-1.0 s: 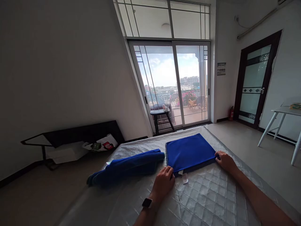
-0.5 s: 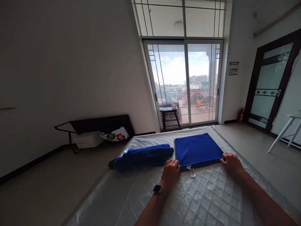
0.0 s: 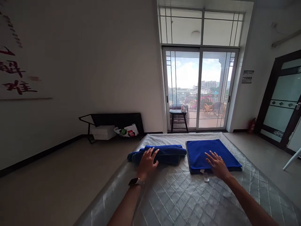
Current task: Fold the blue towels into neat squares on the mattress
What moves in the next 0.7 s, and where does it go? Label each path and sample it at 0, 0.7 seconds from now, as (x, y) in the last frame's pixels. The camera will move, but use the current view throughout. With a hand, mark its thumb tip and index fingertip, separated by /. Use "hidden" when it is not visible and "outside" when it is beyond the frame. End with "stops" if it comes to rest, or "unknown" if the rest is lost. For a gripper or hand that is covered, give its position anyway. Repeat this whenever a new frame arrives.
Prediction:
blue towel with green trim: (162, 153) (156, 153)
left hand: (156, 159)/(159, 150) (150, 154)/(150, 149)
right hand: (209, 159)/(205, 153) (192, 168)/(191, 160)

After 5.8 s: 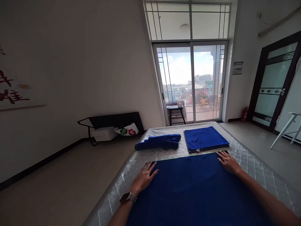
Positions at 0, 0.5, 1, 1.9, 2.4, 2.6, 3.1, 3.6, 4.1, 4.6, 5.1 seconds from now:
right hand: (218, 157)/(215, 152) (214, 154)/(214, 149) (185, 165)/(187, 157) (178, 164)/(179, 156) (219, 156)/(218, 150) (224, 155)/(223, 148) (178, 170)/(180, 161) (224, 155)/(224, 149) (179, 182)/(181, 169) (232, 163)/(233, 156) (184, 188)/(185, 173)

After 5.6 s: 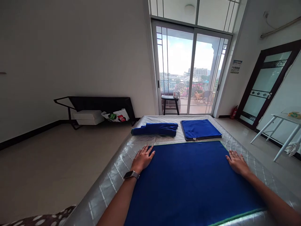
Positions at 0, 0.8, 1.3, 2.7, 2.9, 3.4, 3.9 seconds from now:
right hand: (219, 159)/(220, 155) (212, 177)/(213, 164) (208, 164)/(208, 154) (212, 144)/(213, 140) stops

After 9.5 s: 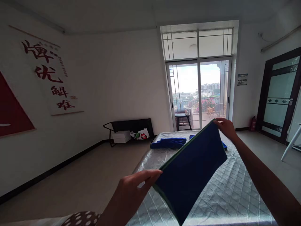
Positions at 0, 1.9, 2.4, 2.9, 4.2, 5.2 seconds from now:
blue towel with green trim: (192, 168) hidden (179, 182) stops
right hand: (213, 119)/(213, 120) (189, 164)/(192, 159) (189, 160)/(192, 154) stops

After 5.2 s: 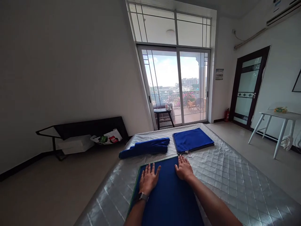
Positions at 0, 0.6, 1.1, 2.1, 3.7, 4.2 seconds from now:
left hand: (158, 169)/(153, 164) (153, 169)/(146, 165) (178, 175)/(176, 166) (149, 188)/(142, 181) (142, 223)/(141, 204) (175, 217)/(175, 198)
right hand: (175, 164)/(179, 155) (176, 171)/(179, 161) (178, 175)/(180, 164) (178, 186)/(181, 173) (181, 218)/(184, 195) (181, 218)/(184, 196)

